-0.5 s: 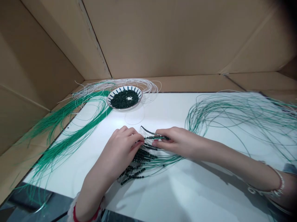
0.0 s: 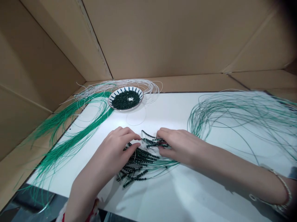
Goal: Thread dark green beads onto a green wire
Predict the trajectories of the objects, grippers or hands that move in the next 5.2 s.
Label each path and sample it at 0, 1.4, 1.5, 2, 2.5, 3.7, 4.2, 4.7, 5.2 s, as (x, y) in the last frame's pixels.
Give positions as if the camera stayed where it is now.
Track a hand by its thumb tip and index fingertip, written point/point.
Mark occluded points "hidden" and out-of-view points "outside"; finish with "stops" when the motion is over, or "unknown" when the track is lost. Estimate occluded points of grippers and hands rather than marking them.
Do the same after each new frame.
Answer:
bunch of beaded green wires: (156, 141) (159, 128) (158, 129) (149, 139) (149, 139) (153, 129) (152, 136) (152, 140) (150, 139)
single beaded green wire: hidden (136, 148) (137, 149) (143, 151) (143, 152) hidden hidden hidden hidden
single beaded green wire: hidden hidden hidden hidden hidden (145, 159) (145, 160) (146, 157) (143, 147)
left hand: (138, 142)/(142, 142) (126, 139)/(135, 142) (127, 140)/(135, 144) (135, 144)/(139, 149) (137, 145)/(137, 151) (134, 156)/(139, 158) (134, 157)/(140, 161) (136, 152)/(144, 157) (138, 147)/(140, 149)
right hand: (160, 147)/(162, 147) (157, 134)/(164, 140) (155, 136)/(164, 141) (145, 151)/(152, 152) (146, 147)/(151, 152) (149, 134)/(155, 141) (148, 144)/(152, 149) (148, 150)/(153, 152) (151, 152)/(152, 150)

